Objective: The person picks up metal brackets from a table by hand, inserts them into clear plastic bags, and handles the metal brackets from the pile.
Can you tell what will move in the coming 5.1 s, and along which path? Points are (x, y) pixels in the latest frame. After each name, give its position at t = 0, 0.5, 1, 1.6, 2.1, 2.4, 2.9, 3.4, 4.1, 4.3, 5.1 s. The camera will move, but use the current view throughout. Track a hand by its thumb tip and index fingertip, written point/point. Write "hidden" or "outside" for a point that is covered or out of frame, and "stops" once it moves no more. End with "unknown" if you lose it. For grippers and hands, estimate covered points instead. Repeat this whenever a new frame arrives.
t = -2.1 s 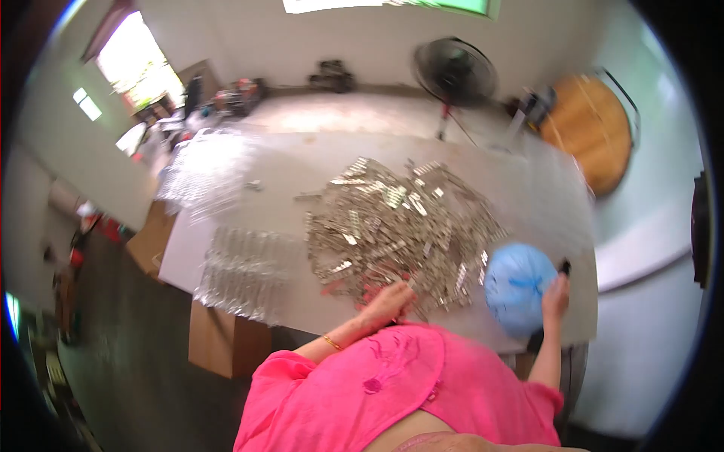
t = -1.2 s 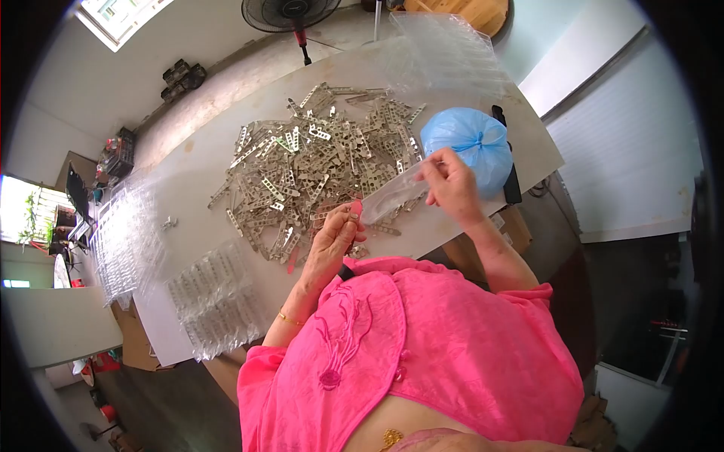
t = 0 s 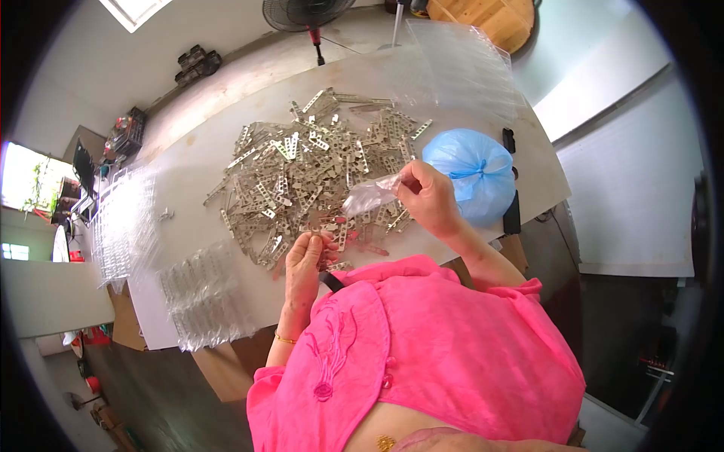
clear plastic bag: (371, 195) (306, 217) (302, 232) (324, 223) (327, 211) (325, 216) (310, 224) (301, 236) (319, 234) (322, 228) (341, 228)
perforated metal bracket: (315, 227) (294, 241) (285, 250) (282, 243) (294, 235) (288, 233) (272, 233) (260, 246) (282, 253) (288, 248) (299, 249)
left hand: (318, 237)/(330, 238) (296, 247)/(307, 252) (283, 259)/(294, 264) (283, 252)/(295, 256) (294, 236)/(306, 239) (289, 236)/(302, 239) (276, 244)/(286, 242) (263, 256)/(271, 253) (280, 262)/(279, 258) (287, 258)/(287, 253) (301, 258)/(313, 257)
right hand: (391, 187)/(403, 187) (338, 257)/(330, 254) (320, 238)/(321, 231) (353, 189)/(356, 190) (357, 202)/(357, 186) (363, 196)/(362, 185) (353, 209)/(347, 198) (347, 218)/(346, 218) (368, 207)/(367, 211) (370, 206)/(370, 205) (373, 202)/(370, 196)

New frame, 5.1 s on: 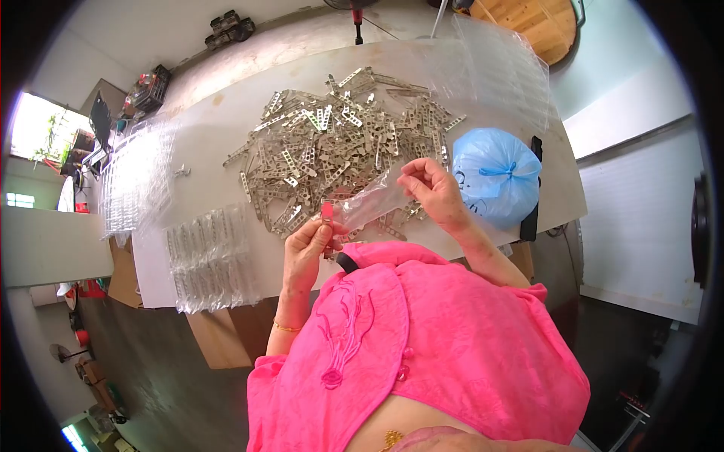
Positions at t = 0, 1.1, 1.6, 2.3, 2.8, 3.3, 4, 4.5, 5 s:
clear plastic bag: (373, 200) (352, 193) (337, 200) (361, 166) (332, 181) (328, 197) (329, 213) (341, 214) (363, 215)
perforated metal bracket: (327, 215) (291, 236) hidden hidden hidden hidden hidden hidden hidden
left hand: (328, 224)/(340, 225) (291, 235)/(303, 240) (314, 239)/(315, 225) (343, 224)/(340, 205) (333, 223)/(331, 214) (316, 229)/(316, 217) (313, 237)/(315, 230) (333, 236)/(335, 234) (354, 236)/(357, 230)
right hand: (409, 179)/(407, 172) (384, 185)/(378, 190) (354, 204)/(350, 203) (356, 203)/(351, 203) (341, 219)/(338, 216) (319, 231)/(318, 224) (320, 240)/(324, 242) (360, 214)/(363, 204) (376, 215)/(377, 214)

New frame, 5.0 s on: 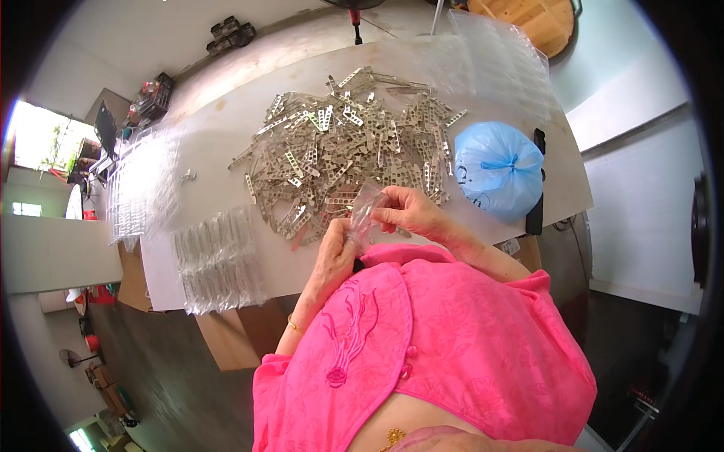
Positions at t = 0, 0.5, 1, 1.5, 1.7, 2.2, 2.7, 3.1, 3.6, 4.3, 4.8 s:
clear plastic bag: (363, 214) (360, 220) (333, 229) (315, 236) (315, 239) (330, 229) (356, 232) (238, 270) (243, 261) (244, 264) hidden
perforated metal bracket: hidden (357, 225) (330, 233) (312, 241) (311, 241) (330, 229) (355, 234) (238, 270) (243, 261) (244, 264) hidden
left hand: (356, 236)/(359, 230) (341, 232)/(343, 227) (310, 244)/(312, 243) (290, 253)/(288, 247) (282, 253)/(281, 248) (293, 240)/(291, 231) (348, 251)/(346, 247) (251, 279)/(250, 278) (250, 277)/(251, 275) (256, 275)/(254, 273) (224, 233)/(218, 234)
right hand: (376, 214)/(377, 212) (377, 212)/(376, 214) (358, 216)/(356, 219) (345, 221)/(345, 225) (347, 219)/(347, 222) (360, 219)/(360, 215) (365, 238)/(354, 225) (353, 235)/(344, 214) (323, 252)/(318, 232) (328, 249)/(325, 236) (360, 226)/(354, 214)

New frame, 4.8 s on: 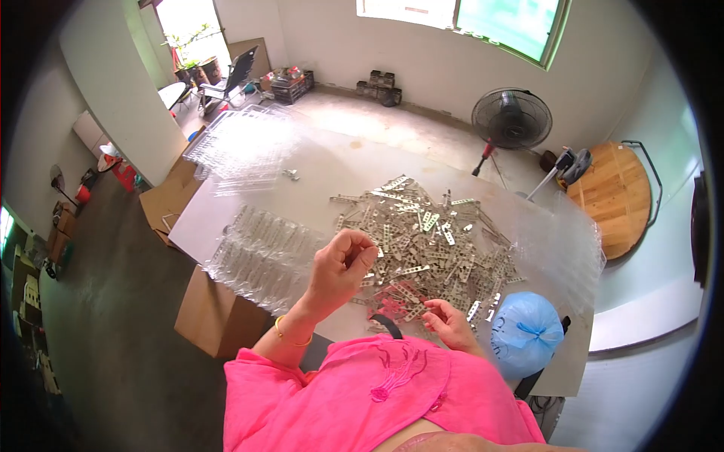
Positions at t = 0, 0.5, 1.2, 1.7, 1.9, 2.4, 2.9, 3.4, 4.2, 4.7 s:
perforated metal bracket: hidden hidden hidden hidden hidden hidden hidden (443, 247) (434, 248) (446, 274)
left hand: (371, 256)/(367, 254) outside/(435, 441) (342, 368)/(342, 360) (344, 311)/(339, 312) (334, 325)/(328, 319) (340, 333)/(330, 315) (337, 332)/(324, 320) (341, 331)/(330, 319) (340, 333)/(330, 324) (341, 330)/(330, 325)
right hand: (430, 316)/(429, 306) (450, 323)/(447, 315) (417, 319)/(417, 313) (436, 369)/(440, 367) (439, 375)/(447, 374) (457, 374)/(467, 371) (458, 363)/(464, 363) (447, 256)/(449, 258) (435, 261)/(437, 265) (449, 290)/(449, 293)

